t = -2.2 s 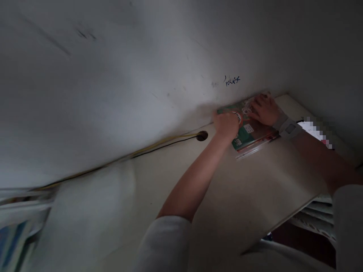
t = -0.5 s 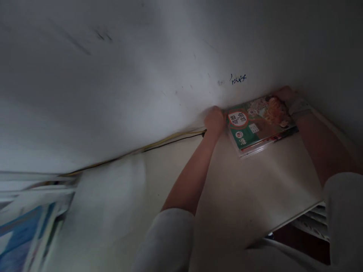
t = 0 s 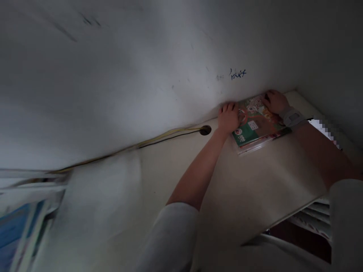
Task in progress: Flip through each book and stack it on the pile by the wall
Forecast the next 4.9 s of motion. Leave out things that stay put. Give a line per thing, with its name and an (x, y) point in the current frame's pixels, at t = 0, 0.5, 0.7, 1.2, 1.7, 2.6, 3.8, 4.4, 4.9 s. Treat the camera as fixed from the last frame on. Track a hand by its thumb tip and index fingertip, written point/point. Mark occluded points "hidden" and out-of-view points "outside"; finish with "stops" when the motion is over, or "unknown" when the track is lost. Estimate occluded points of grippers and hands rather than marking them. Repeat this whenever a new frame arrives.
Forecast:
green and brown textbook: (256, 120) (255, 120) (258, 128) stops
clear plastic book cover: (102, 200) (102, 200) (102, 200) (102, 200) (107, 208) (141, 238) outside outside outside
left hand: (243, 114)/(239, 105) (249, 126)/(238, 113) (227, 139)/(217, 120) (141, 221)/(126, 206) (111, 240)/(125, 221) outside unknown
right hand: (263, 100)/(265, 97) (263, 101)/(266, 97) (263, 95)/(264, 86) (193, 204)/(189, 184) (144, 244)/(146, 214) (213, 246)/(196, 224) (246, 203)/(239, 187) (243, 206)/(235, 191) (237, 212)/(229, 195)

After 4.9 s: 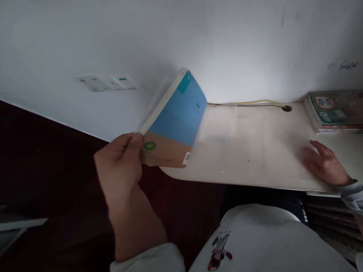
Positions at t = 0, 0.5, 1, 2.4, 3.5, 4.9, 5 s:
blue physics textbook with oil rig cover: (176, 125) (246, 135) (240, 146) stops
left hand: (139, 137)/(146, 140) (220, 144)/(223, 146) (217, 156)/(220, 157) (227, 158)/(221, 149) (230, 155)/(227, 146) (235, 152)/(230, 141) (238, 153)/(236, 144)
right hand: (304, 160)/(300, 148) (267, 143)/(269, 131) (254, 151)/(257, 139) (253, 152)/(257, 141) (237, 177)/(239, 160) (244, 165)/(244, 167) (242, 162)/(240, 161)

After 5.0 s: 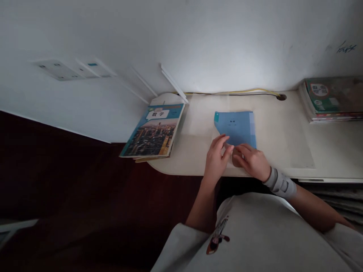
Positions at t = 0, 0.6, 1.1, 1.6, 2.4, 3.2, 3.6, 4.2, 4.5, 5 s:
blue physics textbook with oil rig cover: (235, 138) (235, 139) (241, 139) (252, 138) (244, 137) (245, 139) (244, 139) (251, 139) stops
left hand: (231, 146)/(229, 137) (221, 149)/(223, 140) (258, 159)/(263, 142) (270, 166)/(272, 148) (266, 156)/(277, 149) (271, 159)/(281, 155) (275, 153)/(280, 147) (283, 163)/(288, 156) (286, 168)/(291, 161) (264, 147)/(260, 128)
right hand: (236, 156)/(234, 155) (233, 151)/(231, 153) (274, 145)/(274, 148) (288, 145)/(291, 153) (282, 148)/(285, 139) (291, 154)/(289, 144) (295, 152)/(288, 144) (299, 151)/(294, 142) (295, 153)/(293, 144) (294, 154)/(292, 146)

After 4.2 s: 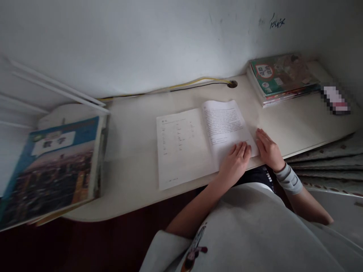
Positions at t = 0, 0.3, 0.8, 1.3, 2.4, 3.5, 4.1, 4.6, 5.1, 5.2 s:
blue physics textbook with oil rig cover: (208, 141) (208, 142) (209, 143) (214, 141) (212, 141) (221, 140) stops
left hand: (246, 157)/(250, 148) (250, 160)/(254, 151) (223, 147)/(214, 127) (238, 147)/(229, 131) (244, 152)/(243, 136) (169, 150)/(162, 134) (175, 143)/(177, 134) (177, 143)/(178, 131) unknown
right hand: (257, 141)/(253, 132) (255, 143)/(252, 134) (255, 144)/(252, 135) (256, 143)/(254, 133) (253, 147)/(256, 131) (226, 150)/(219, 133) (226, 153)/(221, 132) (226, 152)/(221, 131) (225, 148)/(221, 132) (225, 144)/(221, 133)

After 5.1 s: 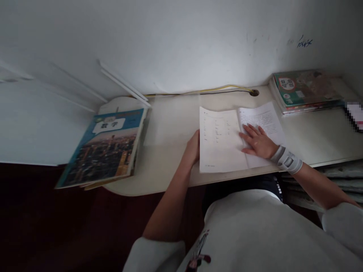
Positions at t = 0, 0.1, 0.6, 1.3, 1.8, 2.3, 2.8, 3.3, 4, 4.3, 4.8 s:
blue physics textbook with oil rig cover: (241, 139) (241, 139) (225, 145) (226, 145) (228, 144) (225, 145) (226, 145) (227, 145) (233, 145) stops
clear plastic book cover: hidden (240, 144) (221, 150) (225, 147) (227, 147) (224, 148) (224, 149) (224, 149) (232, 148) (231, 145) (231, 145)
right hand: (242, 149)/(240, 134) (242, 145)/(239, 135) (226, 144)/(221, 136) (258, 117)/(256, 111) (254, 120)/(254, 110) (253, 120)/(256, 109) unknown

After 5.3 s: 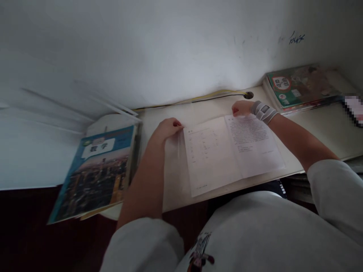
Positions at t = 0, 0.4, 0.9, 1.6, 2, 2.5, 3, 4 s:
blue physics textbook with oil rig cover: (233, 150) (234, 151) (231, 147) (233, 147) (235, 147) (221, 148) (215, 153) (211, 151)
clear plastic book cover: (231, 150) (232, 152) (230, 149) (232, 149) (234, 149) (220, 150) (211, 155) (208, 152)
left hand: (182, 128)/(181, 129) (182, 127)/(180, 122) (212, 181)/(201, 156) (202, 186)/(201, 172) (210, 189)/(209, 173) (179, 174)/(181, 162) (187, 158)/(186, 150) (189, 168)/(188, 160)
right hand: (235, 115)/(235, 116) (230, 124)/(226, 115) (246, 180)/(236, 161) (249, 170)/(237, 159) (288, 131)/(277, 130) (245, 134)/(238, 130) (214, 163)/(210, 145) (192, 140)/(188, 129)

